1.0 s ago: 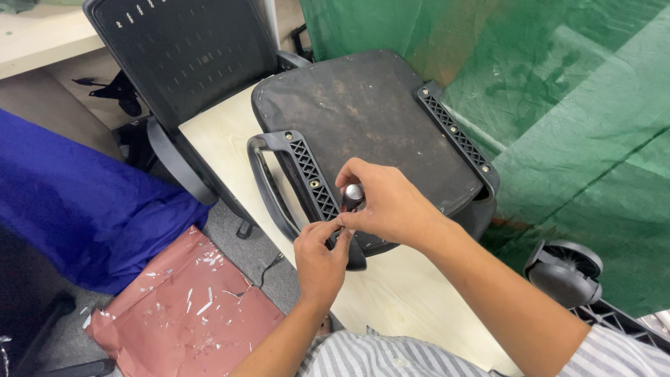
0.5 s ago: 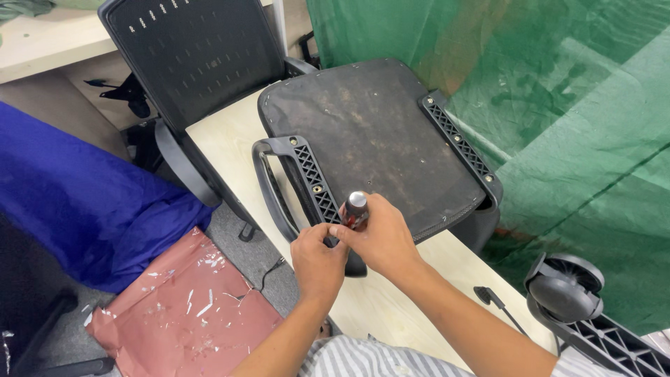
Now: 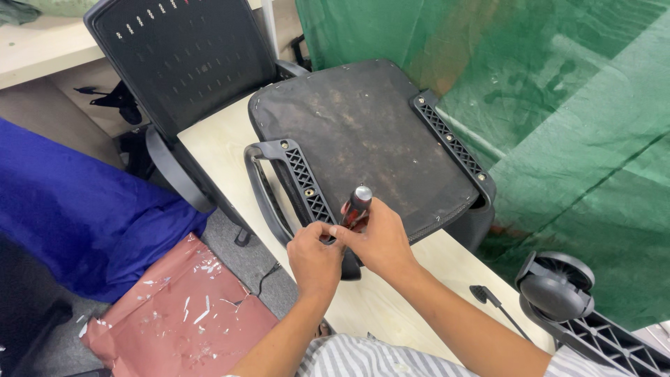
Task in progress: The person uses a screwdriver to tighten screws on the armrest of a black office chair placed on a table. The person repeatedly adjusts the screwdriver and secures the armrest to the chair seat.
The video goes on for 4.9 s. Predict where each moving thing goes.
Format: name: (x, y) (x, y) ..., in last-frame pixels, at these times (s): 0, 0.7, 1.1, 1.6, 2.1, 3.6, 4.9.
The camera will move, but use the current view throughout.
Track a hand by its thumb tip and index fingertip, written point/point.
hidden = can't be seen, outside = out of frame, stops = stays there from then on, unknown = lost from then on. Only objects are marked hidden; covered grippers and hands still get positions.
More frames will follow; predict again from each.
red and black screwdriver: (355, 210) (349, 207) (357, 205) (363, 206) (360, 204) (363, 201) (419, 270)
left hand: (344, 236)/(331, 236) (340, 235)/(330, 240) (345, 253)/(311, 237) (338, 249)/(331, 247) (336, 251)/(330, 252) (332, 255)/(304, 239) (391, 248)/(389, 245)
right hand: (333, 231)/(351, 215) (330, 232)/(341, 215) (339, 228)/(353, 200) (349, 222)/(356, 204) (345, 222)/(352, 203) (345, 212)/(359, 201) (390, 264)/(393, 266)

